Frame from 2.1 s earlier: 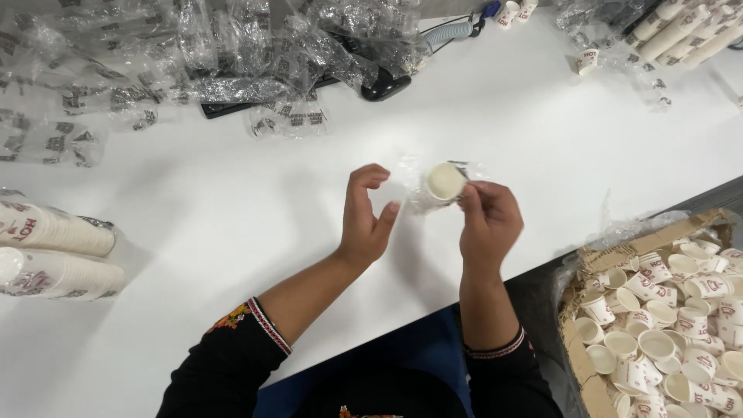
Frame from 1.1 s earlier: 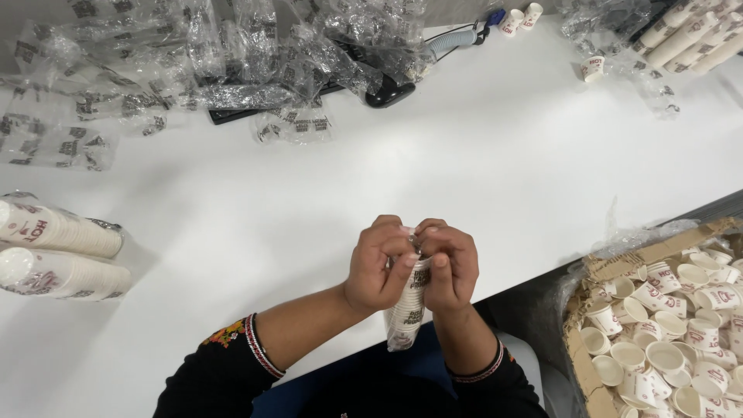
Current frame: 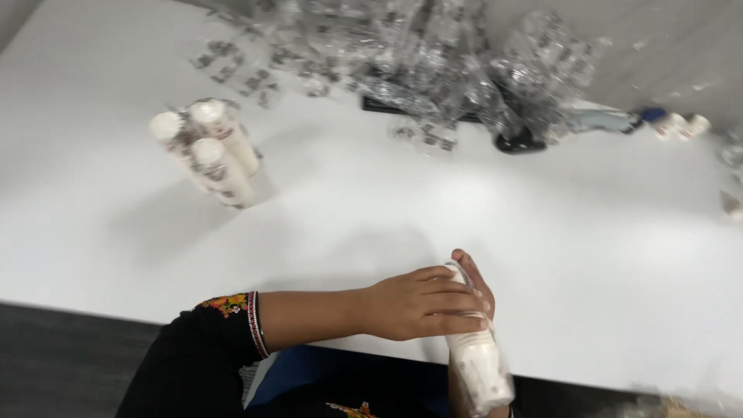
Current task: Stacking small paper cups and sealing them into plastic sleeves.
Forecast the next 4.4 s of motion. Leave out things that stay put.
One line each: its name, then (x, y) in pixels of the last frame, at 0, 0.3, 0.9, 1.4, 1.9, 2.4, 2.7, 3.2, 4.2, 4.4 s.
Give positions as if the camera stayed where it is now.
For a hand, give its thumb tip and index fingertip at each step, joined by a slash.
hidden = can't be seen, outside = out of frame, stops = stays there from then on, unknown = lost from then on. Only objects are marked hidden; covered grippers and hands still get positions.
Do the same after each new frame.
sleeved stack of paper cups: (476, 343) (248, 254) (158, 179) hidden hidden hidden hidden hidden hidden hidden
stack of white paper cups: hidden hidden hidden hidden hidden (550, 312) (521, 296) (523, 292) (516, 292) (516, 290)
few nested paper cups: hidden hidden hidden hidden hidden hidden hidden outside (523, 290) hidden
left hand: (454, 328)/(483, 331) (281, 260)/(224, 223) (181, 204)/(99, 182) (456, 299)/(478, 280) (523, 314)/(543, 295) (531, 322)/(571, 300) (510, 312)/(543, 293) (517, 313)/(545, 272) (501, 311)/(540, 260) (504, 312)/(536, 260)
right hand: (471, 260)/(459, 258) (461, 262)/(452, 253) (487, 284)/(477, 276) outside outside (532, 312)/(568, 299) (606, 360)/(635, 354) outside (504, 320)/(524, 293) (690, 389)/(715, 384)

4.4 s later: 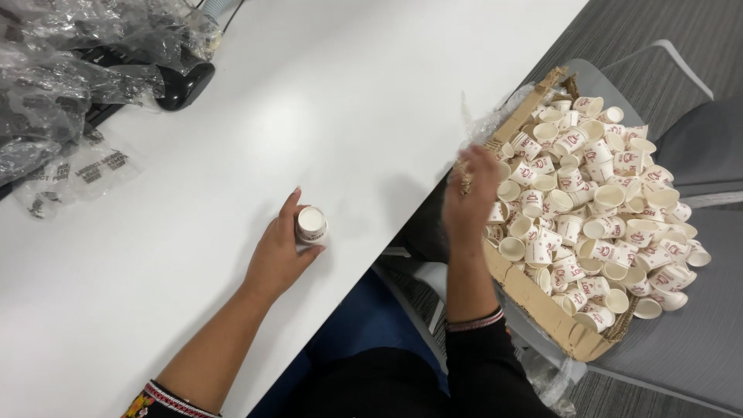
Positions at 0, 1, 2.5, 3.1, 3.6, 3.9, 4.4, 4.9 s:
small paper cup: hidden hidden hidden (530, 147) (337, 215) hidden hidden hidden
small paper cup: hidden hidden hidden hidden hidden hidden (519, 193) (497, 175)
left hand: (321, 249)/(297, 189) (320, 257)/(297, 188) (321, 249)/(309, 203) (325, 249)/(314, 204) (329, 249)/(293, 186) (324, 255)/(304, 194) (324, 251)/(305, 203) (326, 252)/(308, 204)
right hand: (456, 168)/(461, 152) (319, 253)/(310, 218) (474, 138)/(482, 123) (522, 150)/(540, 144) (345, 225)/(348, 189) (326, 241)/(327, 195) (507, 199)/(515, 190) (498, 175)/(507, 154)

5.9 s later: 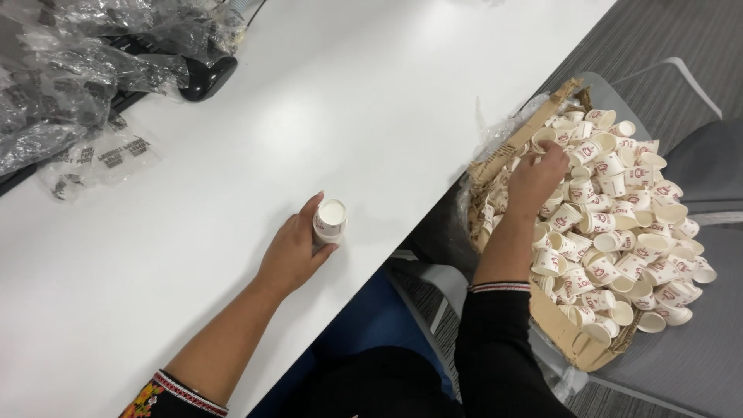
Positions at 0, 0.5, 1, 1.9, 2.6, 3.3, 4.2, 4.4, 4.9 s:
left hand: (335, 246)/(320, 193) (334, 247)/(318, 195) (337, 250)/(330, 203) (335, 249)/(321, 202) (335, 250)/(325, 210) stops
right hand: (529, 154)/(539, 142) (511, 174)/(520, 167) (330, 246)/(341, 205) (522, 167)/(527, 155) (362, 233)/(379, 192) (514, 207)/(540, 189) (511, 172)/(516, 168) (489, 199)/(488, 183) (428, 189)/(443, 158)

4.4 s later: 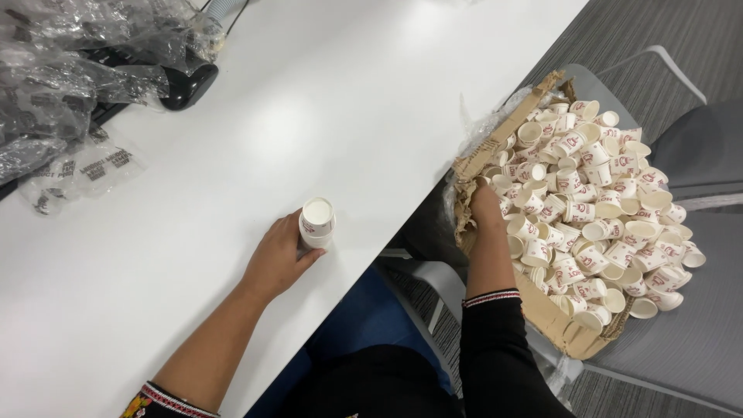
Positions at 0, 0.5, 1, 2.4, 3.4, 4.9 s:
stack of white paper cups: (316, 225) (318, 227) (314, 225) (311, 225) (300, 223) (298, 237)
small paper cup: hidden hidden hidden (379, 177) (318, 204) hidden
left hand: (325, 252)/(310, 214) (327, 252)/(313, 213) (325, 253)/(308, 205) (334, 255)/(294, 193) (331, 250)/(309, 202) (320, 257)/(309, 221)
right hand: (479, 193)/(477, 177) (409, 186)/(422, 154) (458, 152)/(468, 139) (373, 204)/(377, 183) (316, 221)/(324, 183) (306, 226)/(295, 221)

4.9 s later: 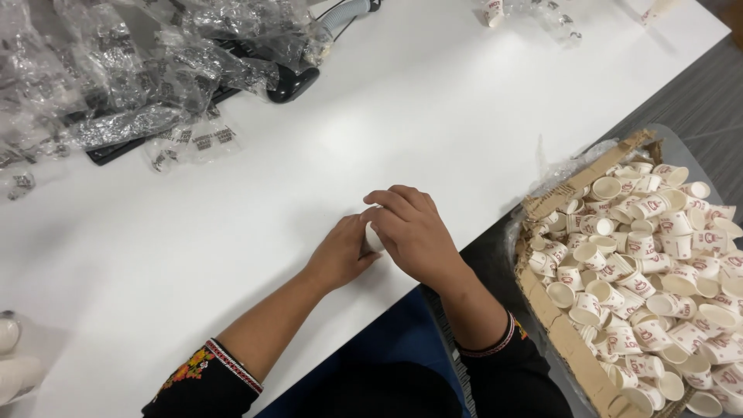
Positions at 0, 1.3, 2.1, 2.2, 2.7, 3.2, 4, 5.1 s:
stack of white paper cups: (375, 232) (344, 228) (330, 235) stops
clear printed plastic sleeve: (123, 127) (142, 146) (227, 163) (270, 202) (262, 281) (331, 232) (316, 224) (349, 181)
left hand: (378, 257)/(374, 221) (189, 173)/(185, 163) (163, 182)/(168, 165) (209, 207)/(213, 189) (331, 221)/(355, 218) (337, 201)/(342, 195) (341, 203)/(339, 199) (345, 177)/(343, 175)
right hand: (378, 225)/(370, 217) (344, 249)/(350, 221) (415, 204)/(415, 174) (421, 205)/(415, 160) (362, 218)/(360, 213) (399, 195)/(392, 208) (400, 208)/(395, 225) (390, 186)/(385, 193)

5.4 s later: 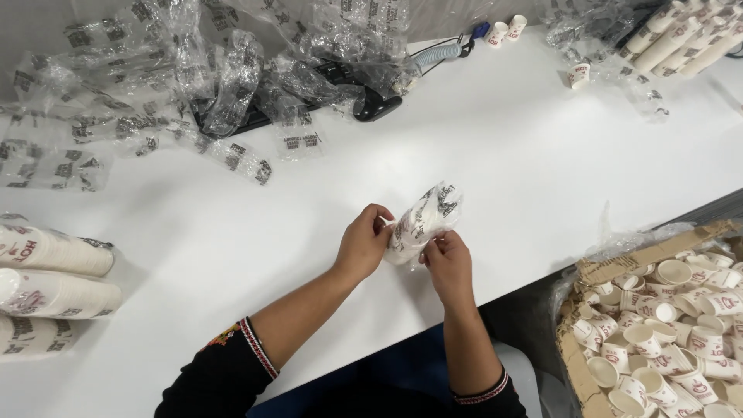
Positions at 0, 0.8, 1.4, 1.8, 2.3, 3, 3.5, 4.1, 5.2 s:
stack of white paper cups: (414, 235) (406, 239) (400, 239) (356, 211) (387, 248) (370, 296) (335, 307) (336, 315) (335, 333)
clear printed plastic sleeve: (423, 223) (407, 236) (407, 234) (367, 204) (403, 243) (395, 292) (373, 298) (374, 308) (365, 327)
left hand: (393, 225)/(389, 220) (423, 267)/(398, 207) (417, 261)/(403, 228) (385, 221)/(371, 202) (376, 242)/(365, 226) (403, 282)/(393, 269) (387, 261)/(379, 254) (379, 266)/(376, 264) (373, 235)/(378, 237)
right hand: (429, 241)/(424, 236) (380, 266)/(394, 235) (388, 250)/(406, 212) (413, 263)/(421, 219) (433, 236)/(438, 242) (432, 270)/(427, 284) (402, 274)/(404, 255) (396, 293)/(412, 269) (406, 249)/(392, 244)

